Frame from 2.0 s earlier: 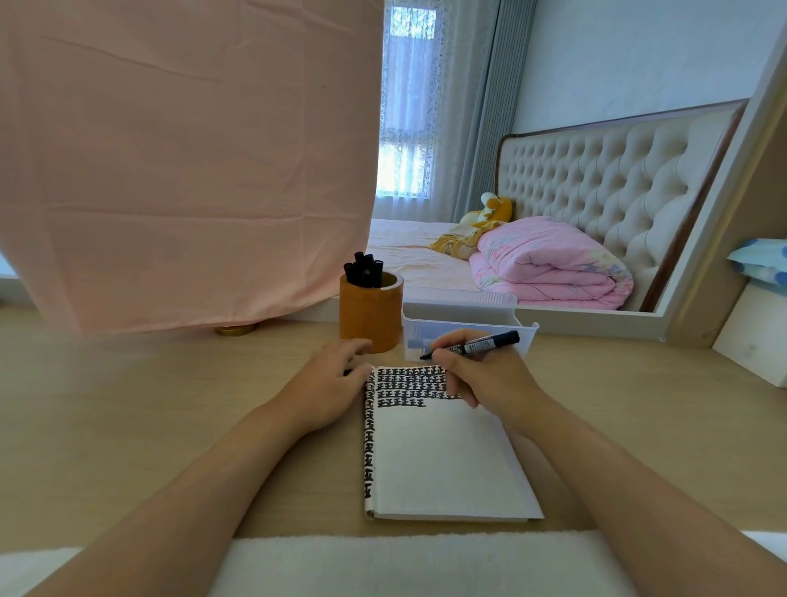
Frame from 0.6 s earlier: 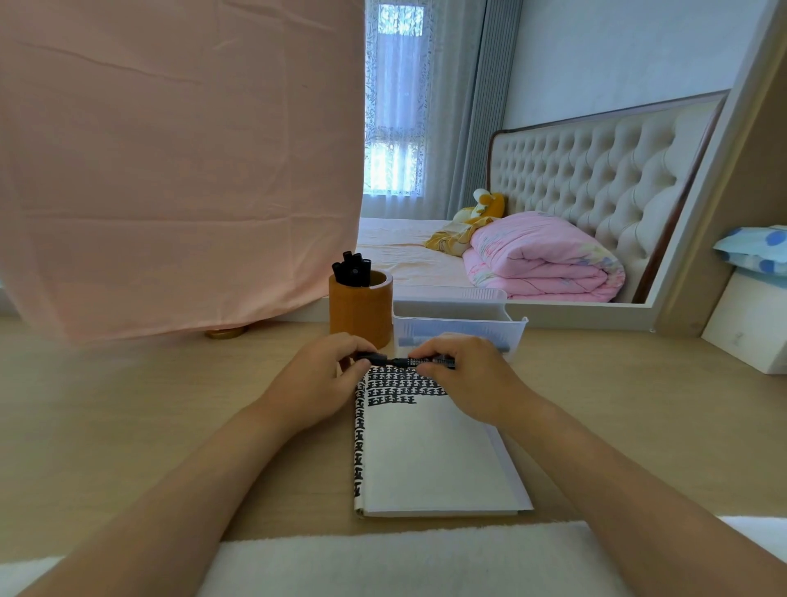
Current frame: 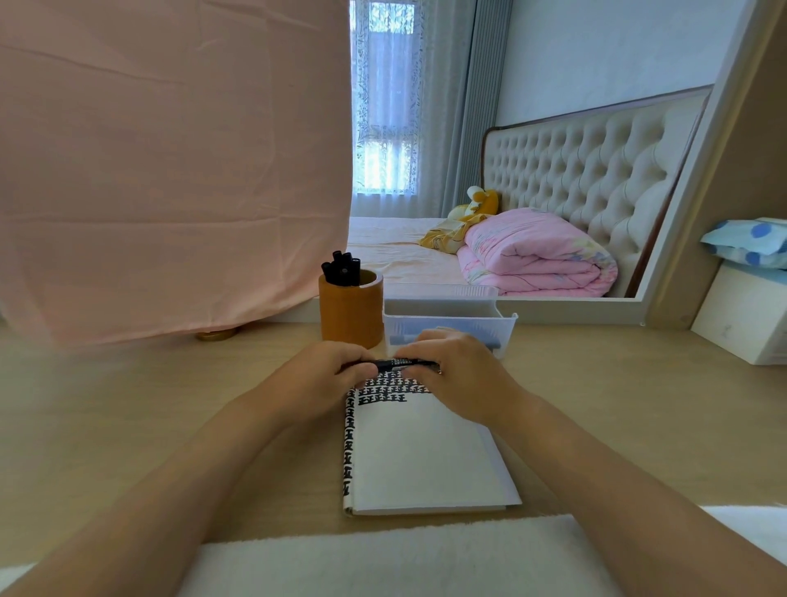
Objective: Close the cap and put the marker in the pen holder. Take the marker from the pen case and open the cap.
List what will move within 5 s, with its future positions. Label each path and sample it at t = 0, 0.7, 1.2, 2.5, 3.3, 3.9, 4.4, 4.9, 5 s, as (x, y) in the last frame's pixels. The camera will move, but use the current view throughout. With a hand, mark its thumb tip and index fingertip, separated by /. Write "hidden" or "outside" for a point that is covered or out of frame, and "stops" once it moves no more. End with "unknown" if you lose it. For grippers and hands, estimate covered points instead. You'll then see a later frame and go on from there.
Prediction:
black marker: (396, 364) (397, 355) (401, 264) hidden hidden hidden hidden hidden hidden
black marker: hidden hidden hidden hidden (421, 279) (442, 304) (427, 317) (392, 355) (391, 354)
black marker cap: (366, 366) (380, 344) (405, 230) hidden hidden hidden hidden hidden hidden
black marker cap: hidden hidden hidden hidden hidden (414, 296) (408, 312) (376, 354) (375, 353)
left hand: (377, 362)/(387, 370) (374, 345)/(380, 332) (351, 264)/(323, 242) (370, 292)/(343, 244) (380, 259)/(371, 220) (420, 296)/(422, 293) (419, 327)/(415, 306) (378, 365)/(384, 348) (374, 363)/(382, 346)
right hand: (400, 366)/(390, 353) (398, 355)/(388, 358) (399, 259)/(400, 212) (411, 307)/(401, 312) (431, 277)/(431, 266) (465, 312)/(469, 305) (439, 318)/(429, 323) (386, 351)/(379, 357) (386, 351)/(378, 352)

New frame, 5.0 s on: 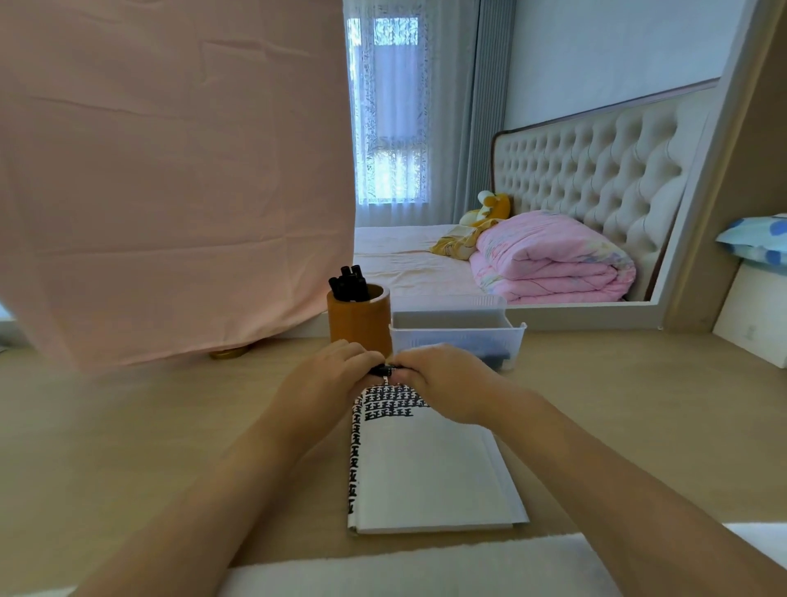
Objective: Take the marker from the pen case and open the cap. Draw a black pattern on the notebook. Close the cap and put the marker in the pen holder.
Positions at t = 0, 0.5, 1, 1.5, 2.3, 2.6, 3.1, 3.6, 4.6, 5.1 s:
black marker: (395, 370) (422, 356) (422, 342) (448, 357) (445, 387) (442, 390) (447, 389) (446, 390) (428, 367) (404, 362)
black marker cap: (379, 369) (346, 368) (328, 388) hidden hidden hidden hidden hidden (329, 393) (343, 363)
left hand: (378, 380)/(386, 363) (348, 355)/(344, 385) (351, 381)/(349, 379) (398, 421)/(384, 359) (390, 419)/(378, 366) (390, 417)/(378, 365) (389, 417)/(378, 365) (390, 420)/(377, 367) (330, 397)/(329, 380) (342, 368)/(350, 358)
right hand: (390, 368)/(382, 368) (417, 359)/(409, 351) (422, 349)/(411, 349) (421, 353)/(413, 366) (405, 398)/(413, 401) (405, 403)/(413, 403) (408, 404)/(416, 403) (405, 407)/(413, 408) (426, 356)/(395, 343) (404, 367)/(395, 355)

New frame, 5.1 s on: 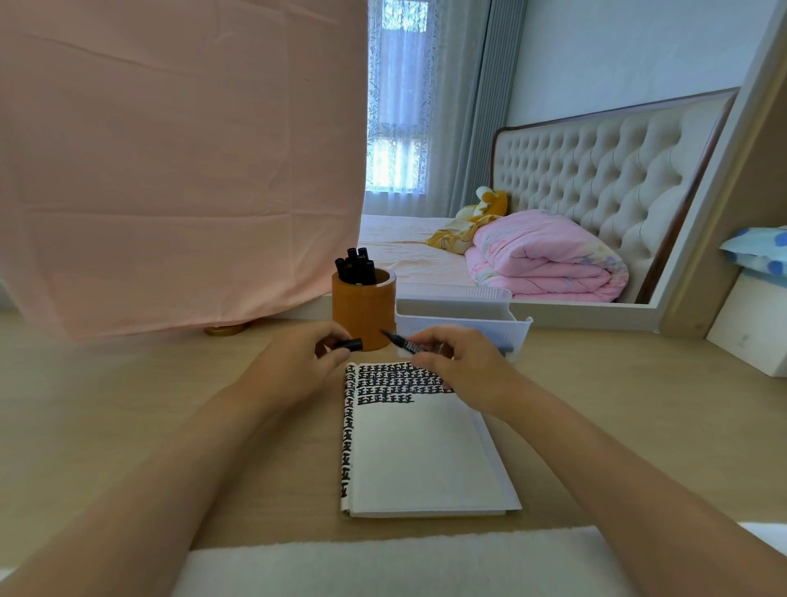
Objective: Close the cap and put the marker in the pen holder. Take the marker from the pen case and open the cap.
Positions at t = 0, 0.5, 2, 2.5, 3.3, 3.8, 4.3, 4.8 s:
black marker: (412, 347) (408, 354) (434, 310) (386, 248) hidden hidden hidden hidden
black marker: hidden hidden hidden hidden hidden hidden (447, 274) (432, 337)
black marker cap: (348, 345) (371, 353) (432, 274) (392, 222) hidden hidden hidden hidden
left hand: (347, 350)/(356, 340) (370, 354)/(382, 351) (367, 287)/(332, 251) (364, 274)/(356, 239) (382, 290)/(356, 238) (380, 289)/(356, 241) (378, 261)/(362, 224) (401, 338)/(405, 326)
right hand: (412, 352)/(403, 339) (415, 350)/(406, 342) (431, 295)/(426, 289) (385, 236)/(384, 225) (445, 315)/(435, 317) (432, 321)/(425, 321) (446, 277)/(446, 265) (446, 350)/(453, 340)

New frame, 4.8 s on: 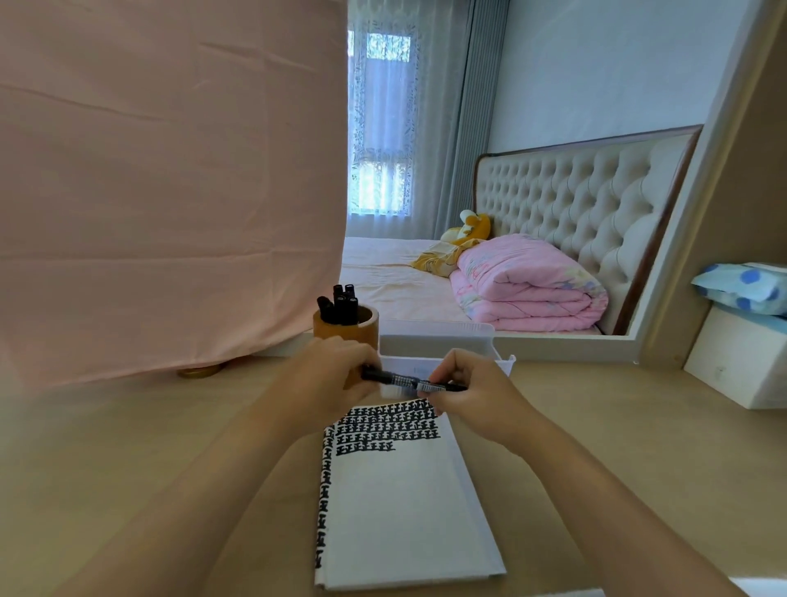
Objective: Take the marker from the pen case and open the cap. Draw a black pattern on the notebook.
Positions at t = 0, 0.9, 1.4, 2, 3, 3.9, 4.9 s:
black marker: (412, 383) (392, 413) (425, 399) (425, 406) (443, 421) (443, 424) (448, 413)
black marker cap: (375, 374) (371, 415) (310, 399) (318, 421) hidden hidden hidden
left hand: (380, 384)/(385, 372) (374, 408)/(370, 430) (320, 397)/(325, 396) (345, 408)/(348, 385) (373, 457)/(359, 399) (373, 455)/(360, 399) (370, 435)/(358, 392)
right hand: (427, 395)/(434, 386) (397, 412)/(389, 402) (422, 407)/(415, 397) (417, 408)/(397, 383) (402, 428)/(412, 434) (403, 433)/(414, 439) (405, 420)/(404, 416)

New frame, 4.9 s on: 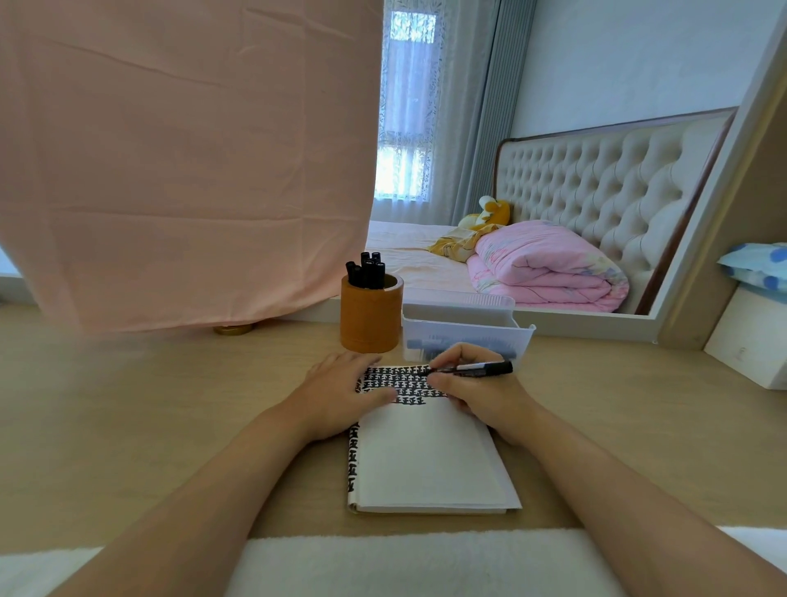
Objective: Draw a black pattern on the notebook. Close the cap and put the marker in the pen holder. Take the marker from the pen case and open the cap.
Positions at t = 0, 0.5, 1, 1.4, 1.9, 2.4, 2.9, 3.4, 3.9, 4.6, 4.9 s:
black marker: (471, 369) (443, 367) (428, 358) (423, 361) (416, 365) (410, 366) (438, 302) (393, 251) hidden hidden hidden
black marker cap: hidden (339, 370) (366, 351) (381, 358) (391, 365) (396, 360) (442, 269) (398, 228) hidden hidden hidden
left hand: (396, 387)/(384, 351) (332, 371)/(337, 358) (362, 353)/(374, 340) (379, 359)/(391, 347) (394, 362)/(403, 372) (397, 357)/(407, 361) (363, 292)/(367, 271) (349, 275)/(361, 247) (398, 263)/(397, 236) (398, 291)/(382, 238) (398, 290)/(385, 246)
right hand: (430, 374)/(429, 370) (445, 351)/(413, 338) (429, 365)/(421, 350) (427, 362)/(421, 352) (423, 364)/(412, 353) (416, 365)/(398, 363) (435, 294)/(432, 289) (393, 248)/(392, 238) (409, 276)/(404, 267) (442, 331)/(434, 322) (445, 328)/(441, 321)

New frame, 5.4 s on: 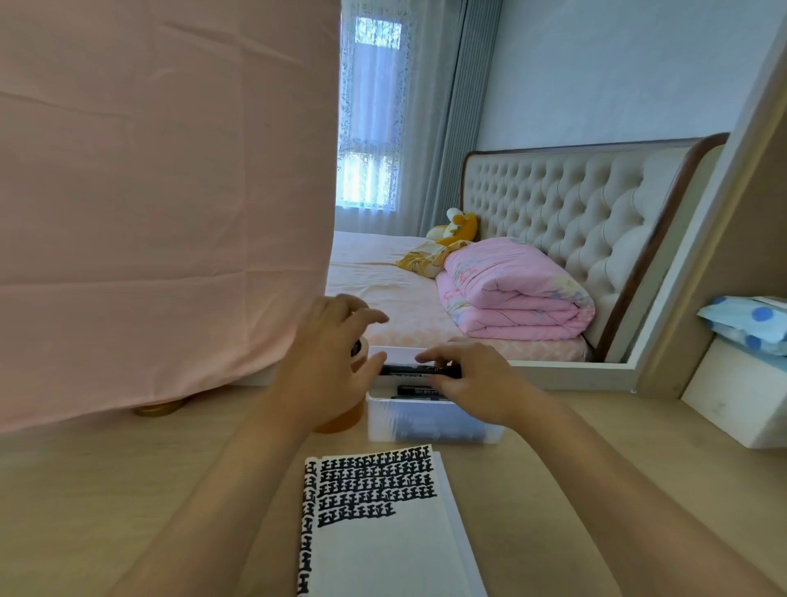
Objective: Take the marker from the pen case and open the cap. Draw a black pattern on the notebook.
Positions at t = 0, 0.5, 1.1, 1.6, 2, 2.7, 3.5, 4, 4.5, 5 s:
black marker: (418, 370) (433, 416) (413, 478) (396, 478) (429, 473) (434, 454) (454, 484) (452, 489) stops
black marker cap: (449, 370) (462, 395) (387, 473) (380, 479) (319, 452) (291, 480) hidden hidden hidden hidden
left hand: (382, 353)/(384, 316) (415, 448)/(411, 434) (381, 481)/(392, 440) (379, 475)/(372, 498) (321, 454)/(331, 438) (323, 457)/(322, 434) (375, 520)/(350, 441) stops
right hand: (429, 375)/(415, 360) (433, 414)/(428, 406) (406, 476)/(402, 490) (396, 479)/(386, 468) (419, 471)/(427, 504) (439, 454)/(408, 425) (407, 493)/(418, 504) (407, 498)/(421, 509) (408, 498)/(423, 507) (404, 506)/(416, 518)

